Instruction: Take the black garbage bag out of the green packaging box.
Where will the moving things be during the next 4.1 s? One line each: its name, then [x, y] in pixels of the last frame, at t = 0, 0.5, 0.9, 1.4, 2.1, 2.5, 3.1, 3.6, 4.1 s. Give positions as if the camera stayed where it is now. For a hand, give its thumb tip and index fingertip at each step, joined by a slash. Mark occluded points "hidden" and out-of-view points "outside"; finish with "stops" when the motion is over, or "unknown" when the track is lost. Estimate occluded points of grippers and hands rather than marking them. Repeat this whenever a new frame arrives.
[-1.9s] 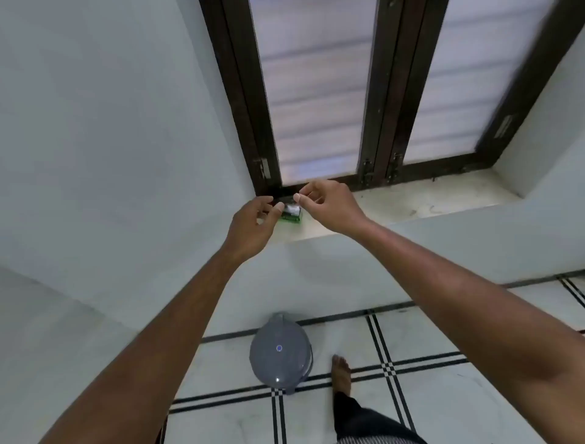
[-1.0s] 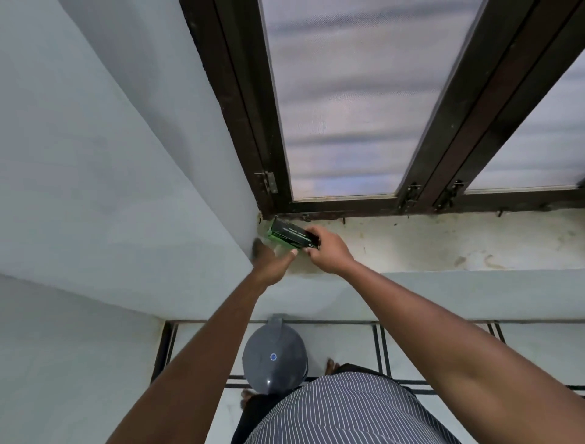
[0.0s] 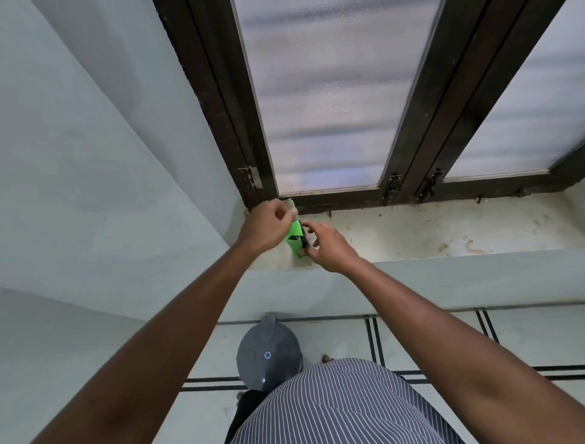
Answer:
green and black packaging box: [296, 237] [304, 237] [305, 238] [307, 238] [307, 236] [306, 242] [302, 222] [285, 231] [285, 231]
roll of black garbage bags: hidden hidden hidden hidden [306, 222] [303, 227] [278, 193] [294, 207] [289, 227]
left hand: [295, 209]/[286, 219] [290, 234]/[297, 223] [300, 239]/[295, 224] [300, 237]/[296, 223] [306, 234]/[295, 223] [306, 229]/[299, 226] [260, 178]/[257, 178] [278, 190]/[284, 195] [302, 206]/[304, 205]
right hand: [303, 249]/[299, 221] [299, 224]/[307, 207] [299, 226]/[307, 209] [299, 224]/[305, 203] [306, 239]/[309, 214] [305, 245]/[303, 218] [289, 228]/[302, 193] [302, 205]/[292, 215] [319, 204]/[314, 207]

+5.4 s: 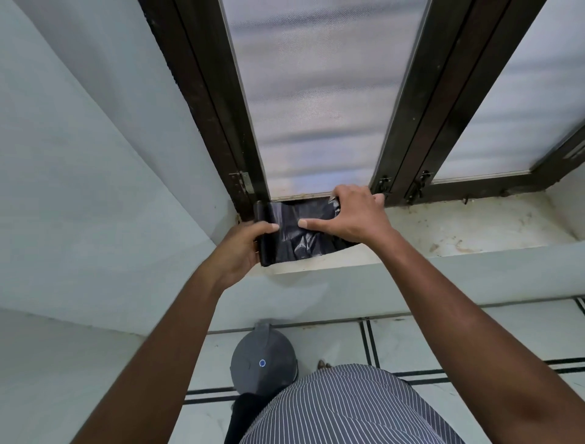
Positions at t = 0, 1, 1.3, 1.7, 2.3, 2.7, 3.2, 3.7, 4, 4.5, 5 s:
roll of black garbage bags: [266, 233] [270, 229] [280, 221] [279, 221] [270, 227] [275, 229] [268, 224] [250, 228] [257, 230] [269, 230] [274, 231]
black garbage bag: [309, 231] [324, 235] [337, 239] [317, 230] [315, 231] [319, 231] [315, 229] [308, 222] [317, 234] [337, 240] [348, 241]
left hand: [278, 226]/[283, 220] [278, 218]/[283, 218] [287, 215]/[295, 211] [273, 213]/[285, 212] [274, 218]/[280, 214] [279, 214]/[286, 215] [266, 215]/[276, 210] [269, 221]/[271, 212] [275, 222]/[277, 213] [276, 219]/[282, 215] [280, 222]/[282, 219]
right hand: [300, 218]/[335, 210] [308, 218]/[325, 209] [286, 190]/[290, 206] [288, 213]/[308, 216] [291, 213]/[304, 220] [297, 206]/[297, 216] [289, 215]/[298, 218] [306, 212]/[313, 213] [308, 220]/[318, 193] [288, 216]/[292, 215] [295, 225]/[310, 230]

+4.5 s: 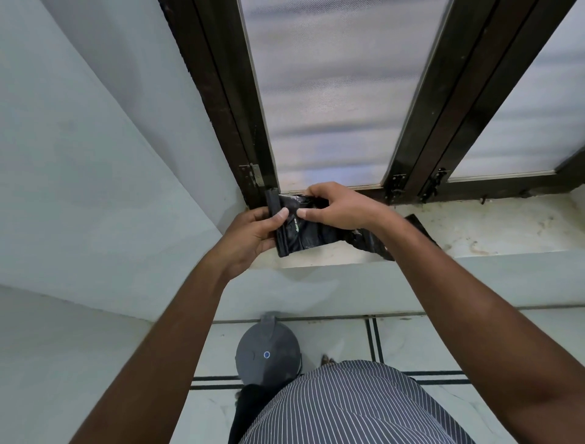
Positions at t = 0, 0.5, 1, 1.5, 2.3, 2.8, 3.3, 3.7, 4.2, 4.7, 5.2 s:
green and black packaging box: [309, 233] [309, 233] [309, 233] [309, 233] [309, 233] [309, 233] [282, 224] [302, 218] stops
roll of black garbage bags: [278, 223] [283, 225] [287, 225] [285, 206] [298, 221] [286, 222] [273, 193] [281, 215] hidden hidden hidden
black garbage bag: [347, 236] [359, 238] [366, 242] [377, 246] [377, 228] stops
left hand: [286, 213]/[292, 209] [289, 216]/[291, 213] [292, 218]/[298, 218] [291, 198]/[295, 198] [296, 218]/[295, 216] [296, 228]/[290, 211] [272, 193]/[278, 200] [274, 213]/[270, 220] [285, 204]/[272, 208] [289, 222]/[301, 214] [310, 233]/[297, 211]
right hand: [297, 210]/[302, 209] [304, 219]/[320, 225] [305, 217]/[318, 225] [343, 198]/[341, 197] [313, 212]/[311, 204] [302, 210]/[304, 213] [291, 233]/[284, 212] [303, 229]/[301, 200] [299, 231]/[304, 203] [293, 236]/[305, 202] [302, 215]/[309, 205]

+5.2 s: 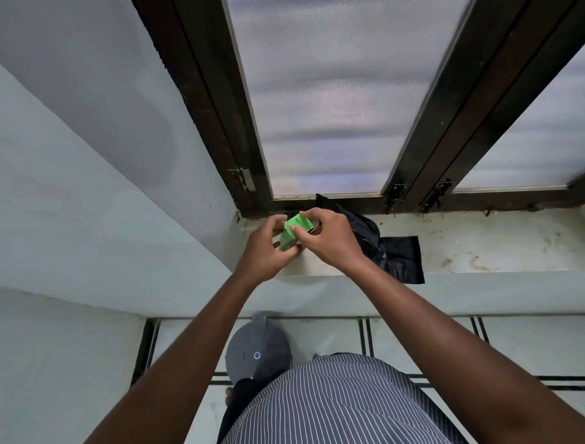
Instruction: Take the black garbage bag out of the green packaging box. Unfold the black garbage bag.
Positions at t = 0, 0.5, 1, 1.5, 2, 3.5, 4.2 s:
green and black packaging box: [295, 231] [295, 232] [284, 231] [274, 238] stops
black garbage bag: [377, 245] [377, 245] [377, 245] [377, 245] [377, 245] outside outside
left hand: [302, 246]/[289, 220] [299, 245]/[289, 230] [280, 228]/[269, 222] [289, 255]/[294, 256] [364, 279]/[380, 280] outside outside
right hand: [294, 226]/[302, 214] [291, 234]/[303, 215] [290, 228]/[295, 216] [299, 244]/[298, 247] [390, 272]/[384, 272] outside outside

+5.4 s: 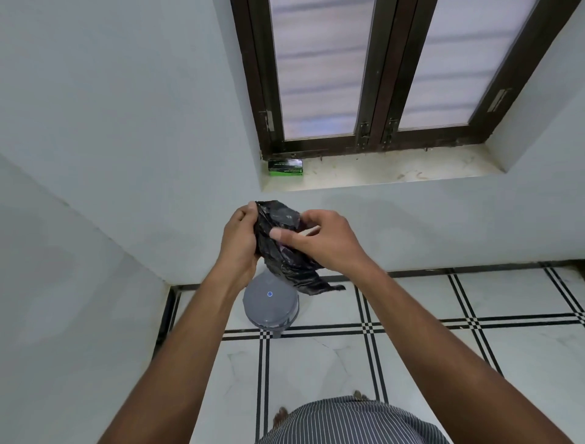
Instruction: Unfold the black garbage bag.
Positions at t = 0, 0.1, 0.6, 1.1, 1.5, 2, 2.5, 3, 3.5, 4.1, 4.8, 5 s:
black garbage bag: [285, 249] [286, 250] [283, 244] [282, 255] [296, 260] [294, 258] [306, 286] [293, 263] [291, 277] [296, 250] [275, 281] [271, 287]
left hand: [252, 205]/[267, 209] [252, 202]/[266, 208] [224, 208]/[241, 213] [225, 210]/[239, 215] [277, 246]/[269, 233] [251, 241]/[259, 238] [275, 268]/[268, 260] [256, 238]/[265, 243] [276, 231]/[274, 228] [239, 234]/[250, 232] [263, 242]/[277, 241] [280, 244]/[279, 247]
right hand: [276, 224]/[289, 224] [280, 226]/[291, 235] [339, 214]/[341, 217] [310, 230]/[318, 237] [302, 217]/[311, 236] [314, 230]/[331, 205] [317, 215]/[337, 244] [319, 220]/[331, 228] [295, 244]/[308, 255] [340, 217]/[359, 243] [288, 266]/[302, 207] [295, 234]/[298, 252]

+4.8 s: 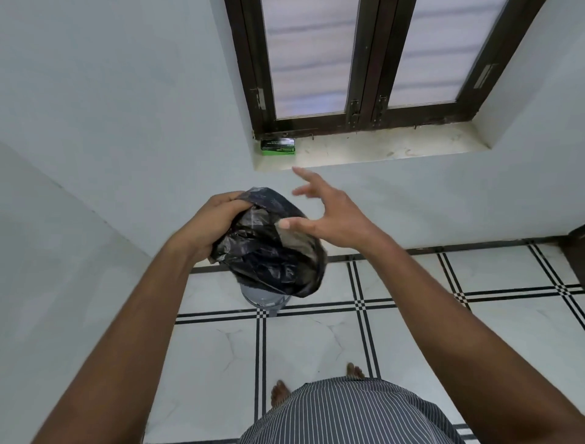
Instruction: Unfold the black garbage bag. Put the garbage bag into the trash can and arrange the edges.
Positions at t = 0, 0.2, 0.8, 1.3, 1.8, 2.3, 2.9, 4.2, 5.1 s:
black garbage bag: [269, 244] [265, 248] [280, 238] [278, 238] [271, 266] [252, 224] [244, 182] [263, 217] [267, 269]
left hand: [256, 205]/[269, 205] [272, 204]/[271, 209] [229, 203]/[237, 213] [224, 229]/[210, 232] [213, 239]/[204, 247] [192, 189]/[186, 190] [156, 188]/[151, 159] [208, 209]/[218, 213] [241, 270]/[250, 270]
right hand: [280, 224]/[292, 172] [286, 197]/[290, 214] [337, 188]/[350, 214] [345, 198]/[355, 204] [346, 220]/[347, 228] [337, 166]/[337, 169] [338, 169]/[343, 137] [305, 174]/[299, 187] [283, 236]/[281, 252]

